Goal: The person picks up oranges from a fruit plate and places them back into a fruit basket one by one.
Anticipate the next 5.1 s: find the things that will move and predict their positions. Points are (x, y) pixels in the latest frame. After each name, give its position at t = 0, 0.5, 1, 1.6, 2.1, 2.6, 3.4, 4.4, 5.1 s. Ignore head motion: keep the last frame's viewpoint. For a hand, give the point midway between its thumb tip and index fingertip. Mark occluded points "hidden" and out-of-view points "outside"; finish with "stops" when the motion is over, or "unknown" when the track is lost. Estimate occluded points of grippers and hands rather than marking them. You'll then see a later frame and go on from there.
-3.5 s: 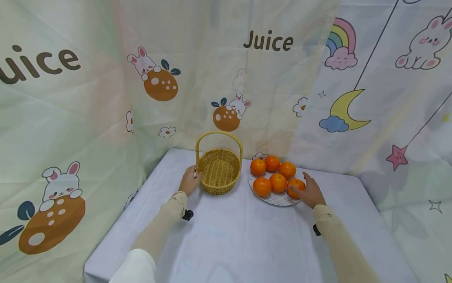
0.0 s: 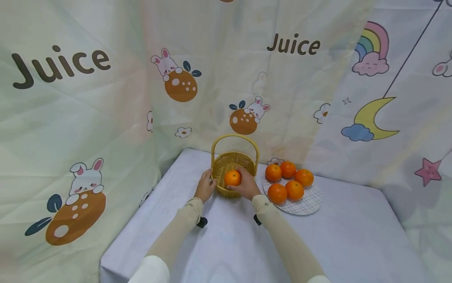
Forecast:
right hand: (233, 178) (232, 180) (232, 181) (232, 182) (232, 182) (237, 179) (267, 180) (297, 185) (297, 189)

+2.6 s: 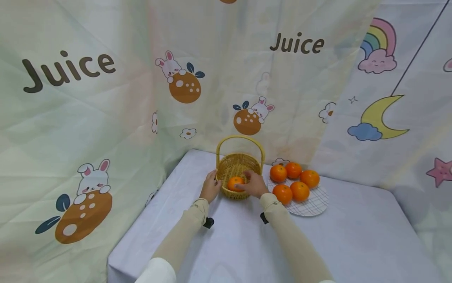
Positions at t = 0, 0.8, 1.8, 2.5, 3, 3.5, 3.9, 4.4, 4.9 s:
orange: (299, 192) (299, 192) (299, 192) (299, 191) (300, 190) (301, 189) (304, 186) (295, 182) (275, 179)
right hand: (241, 180) (271, 180) (302, 186) (302, 190) (302, 190) (305, 189) (308, 186) (299, 181) (277, 178)

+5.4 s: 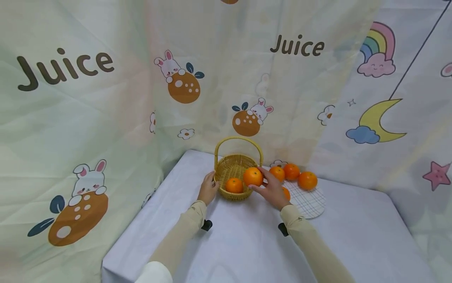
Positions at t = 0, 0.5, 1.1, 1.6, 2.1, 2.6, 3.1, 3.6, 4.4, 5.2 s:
orange: (253, 178) (244, 171) (242, 169) (240, 169) (240, 170) (241, 171) (240, 172) (241, 171) stops
right hand: (254, 177) (245, 170) (245, 167) (243, 167) (242, 169) (244, 170) (243, 171) (243, 170) (242, 167) (242, 161)

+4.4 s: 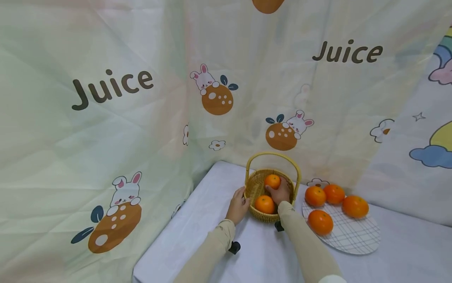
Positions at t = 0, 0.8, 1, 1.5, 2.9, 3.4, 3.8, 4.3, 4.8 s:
orange: (321, 222) (321, 222) (321, 222) (321, 222) (321, 222) (320, 222) (320, 221) (313, 218) (301, 208)
right hand: (275, 182) (276, 176) (275, 176) (280, 188) (321, 213) (321, 218) (320, 218) (313, 213) (300, 204)

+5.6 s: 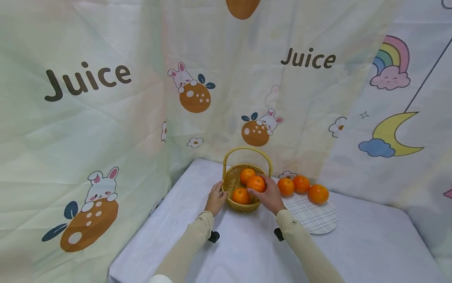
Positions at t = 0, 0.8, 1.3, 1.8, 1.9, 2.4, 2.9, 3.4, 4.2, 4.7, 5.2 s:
orange: (256, 185) (248, 177) (248, 176) (248, 177) (248, 178) (248, 179) (250, 180) (251, 183) (251, 184) stops
right hand: (256, 183) (248, 174) (248, 175) (249, 176) (249, 177) (249, 178) (252, 179) (253, 181) (252, 182) (253, 182) (256, 188)

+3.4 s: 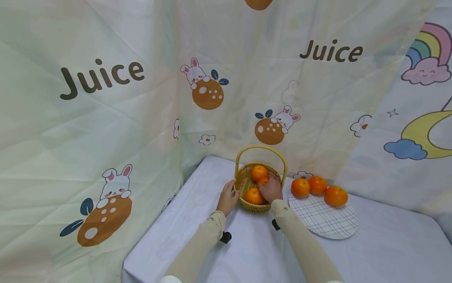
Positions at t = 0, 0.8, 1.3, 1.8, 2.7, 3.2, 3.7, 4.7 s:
right hand: (267, 181) (266, 182) (266, 182) (270, 188) (321, 186) (344, 196) stops

